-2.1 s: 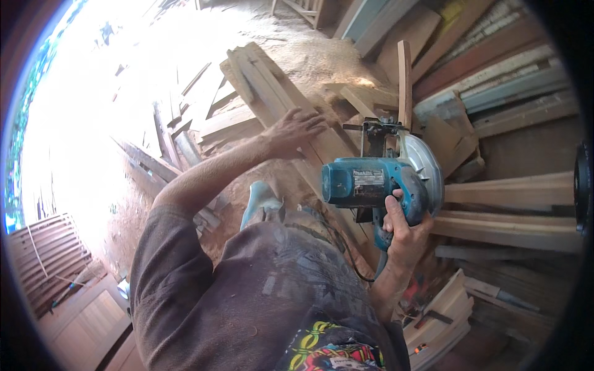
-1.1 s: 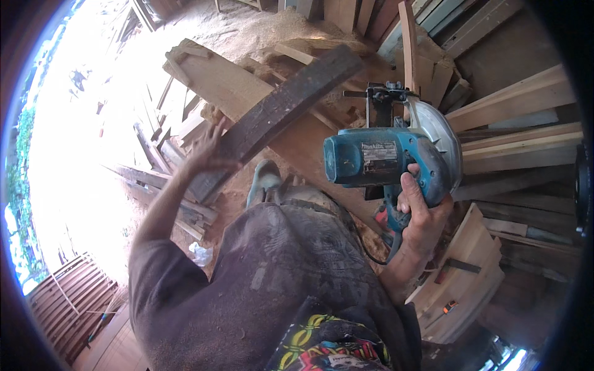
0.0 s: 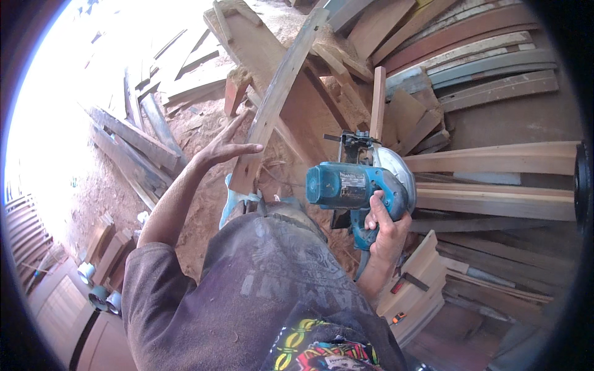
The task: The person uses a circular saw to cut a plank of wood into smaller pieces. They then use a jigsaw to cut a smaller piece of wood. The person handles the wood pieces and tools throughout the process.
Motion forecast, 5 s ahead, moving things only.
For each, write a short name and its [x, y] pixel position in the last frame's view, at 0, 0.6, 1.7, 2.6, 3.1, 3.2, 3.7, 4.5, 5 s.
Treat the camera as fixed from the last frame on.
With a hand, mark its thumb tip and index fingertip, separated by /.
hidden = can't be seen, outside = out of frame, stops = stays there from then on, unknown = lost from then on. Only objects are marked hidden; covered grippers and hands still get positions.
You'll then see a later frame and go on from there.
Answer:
teal circular saw with wooden guide fence: [364, 185] [370, 191] [345, 199] [331, 220] [337, 208] [335, 208] [331, 201] [323, 194] [319, 187]
long weathered wooden plank: [278, 97] [277, 127] [278, 97] stops
left hand: [259, 150]/[245, 112] [304, 180]/[265, 150] [297, 134]/[295, 132] [377, 233]/[375, 217] [376, 179]/[386, 162] [367, 163]/[362, 140] [345, 146]/[315, 135] [337, 137]/[310, 133] [333, 130]/[305, 127]
right hand: [375, 197]/[379, 193] [383, 203]/[385, 198] [351, 221]/[354, 206] [332, 236]/[338, 224] [332, 236]/[339, 227] [331, 236]/[338, 227] [329, 231]/[335, 221] [323, 223]/[324, 208] [319, 216]/[318, 201]

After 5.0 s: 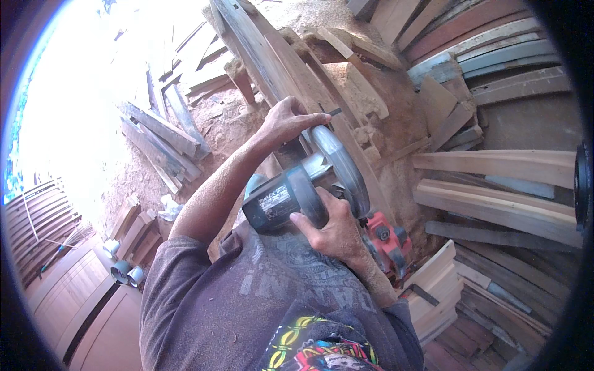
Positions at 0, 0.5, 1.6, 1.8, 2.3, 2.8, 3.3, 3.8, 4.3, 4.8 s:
teal circular saw with wooden guide fence: [306, 184] [301, 175] [289, 157] [287, 151] [281, 141] [281, 134] [278, 131] [279, 129] [272, 125] [275, 121]
left hand: [328, 121]/[303, 117] [324, 111]/[297, 111] [310, 93]/[285, 99] [307, 88]/[283, 93] [302, 80]/[280, 88] [295, 73]/[277, 84] [294, 71]/[278, 80] [287, 66]/[273, 77] [279, 59]/[266, 69] [281, 60]/[264, 70]
right hand: [297, 216]/[300, 199] [290, 206]/[295, 189] [272, 186]/[282, 171] [271, 180]/[278, 163] [265, 172]/[271, 153] [254, 168]/[267, 152] [253, 162]/[265, 147] [248, 166]/[261, 152] [237, 157]/[253, 146] [241, 158]/[255, 141]

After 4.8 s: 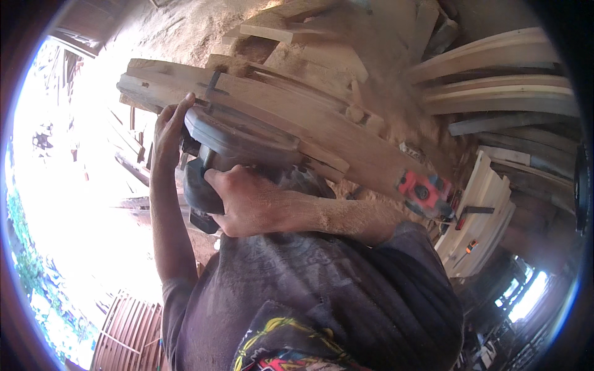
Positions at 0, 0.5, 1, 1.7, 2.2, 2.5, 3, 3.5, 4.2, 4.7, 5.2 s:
teal circular saw with wooden guide fence: [226, 153] [219, 152] [213, 148] [203, 146] [196, 142] [192, 142] [182, 138] [178, 133] [168, 126] [160, 124] [156, 116]
left hand: [190, 96]/[191, 109] [187, 95]/[188, 110] [178, 119]/[179, 108] [176, 121]/[171, 108] [174, 117]/[167, 106] [170, 116]/[162, 104] [168, 112]/[160, 103] [162, 111]/[155, 102] [158, 103]/[149, 94] [152, 101]/[134, 88] [147, 101]/[143, 86]
right hand: [216, 213]/[218, 188] [209, 206]/[212, 184] [201, 200]/[202, 178] [189, 197]/[189, 173] [178, 191]/[177, 166] [171, 188]/[170, 166] [163, 181]/[164, 163] [157, 177]/[160, 158] [148, 166]/[149, 147] [138, 161]/[140, 144] [130, 156]/[132, 138]

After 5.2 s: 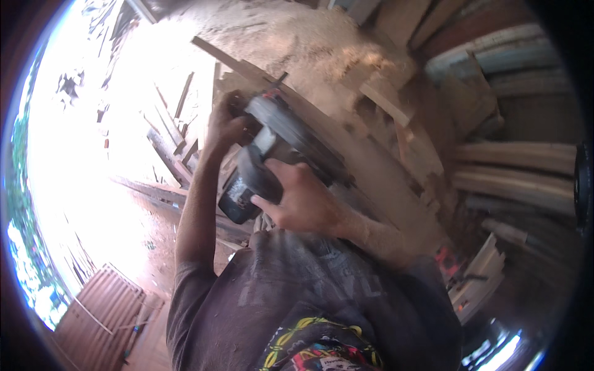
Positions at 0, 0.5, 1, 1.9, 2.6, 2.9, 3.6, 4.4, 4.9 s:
teal circular saw with wooden guide fence: [274, 148] [250, 137] [242, 132] [231, 121] [217, 116] [238, 135] [378, 204] [381, 203] [385, 207]
left hand: [248, 118]/[241, 95] [226, 105]/[228, 94] [218, 100]/[221, 89] [213, 92]/[218, 84] [191, 81]/[195, 66] [194, 96]/[185, 66] [296, 216]/[290, 201] [460, 362]/[470, 360] [466, 348]/[477, 352]
right hand: [258, 196]/[262, 174] [229, 188]/[234, 168] [220, 180]/[225, 160] [203, 164]/[213, 150] [195, 163]/[200, 148] [238, 194]/[239, 171] [386, 222]/[388, 207] [376, 223]/[374, 202] [382, 238]/[380, 214]

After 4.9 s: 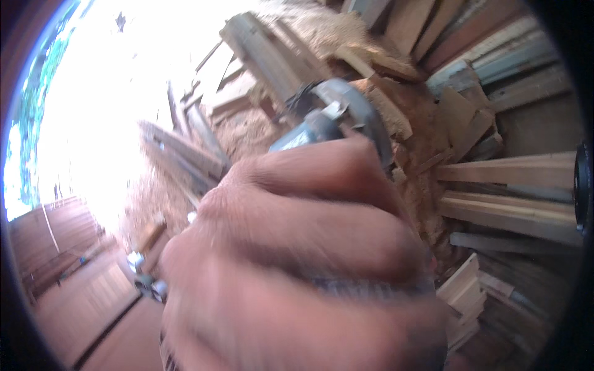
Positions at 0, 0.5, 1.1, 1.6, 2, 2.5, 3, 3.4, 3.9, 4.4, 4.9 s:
teal circular saw with wooden guide fence: [325, 122] [358, 134] [353, 137] [331, 116] [319, 111] [305, 140] [309, 144] [306, 145] [310, 144] [314, 150] [312, 150]
left hand: [407, 303]/[437, 298] [354, 142]/[358, 135] [345, 145]/[351, 138] [351, 153]/[363, 132] [368, 163]/[368, 156] [348, 166]/[367, 166] [347, 167]/[377, 176] [348, 170]/[375, 175] [351, 164]/[366, 166] [356, 165]/[359, 161] [351, 163]/[354, 161]
right hand: [314, 154]/[321, 135] [372, 178]/[376, 163] [355, 105]/[353, 96] [311, 76]/[313, 81] [311, 75]/[313, 79] [363, 101]/[365, 100] [396, 148]/[402, 141] [394, 154]/[398, 146] [375, 172]/[380, 158] [368, 173]/[374, 164] [367, 171]/[370, 165]

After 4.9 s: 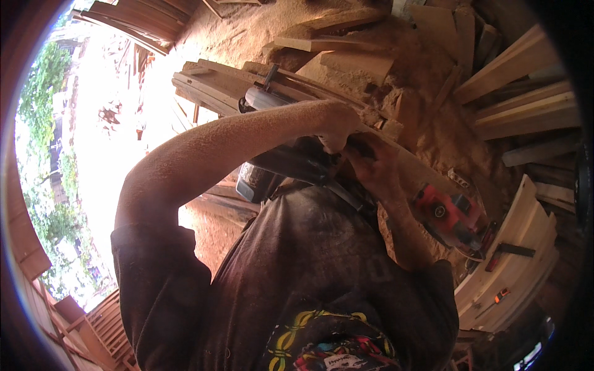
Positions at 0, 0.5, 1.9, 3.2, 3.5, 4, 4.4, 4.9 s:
teal circular saw with wooden guide fence: [283, 156] [281, 155] [278, 155] [281, 150] [287, 145] [264, 140] [361, 187] [427, 215]
left hand: [328, 147]/[335, 142] [326, 148]/[338, 139] [321, 146]/[329, 140] [341, 145]/[346, 137] [378, 136]/[392, 123] [278, 175]/[271, 156] [273, 213]/[262, 202] [296, 206]/[292, 196]
right hand: [347, 148]/[349, 138] [348, 146]/[350, 140] [340, 144]/[339, 147] [285, 187]/[292, 153] [277, 169]/[285, 142] [291, 167]/[295, 148] [369, 203]/[377, 193] [436, 234]/[442, 222]

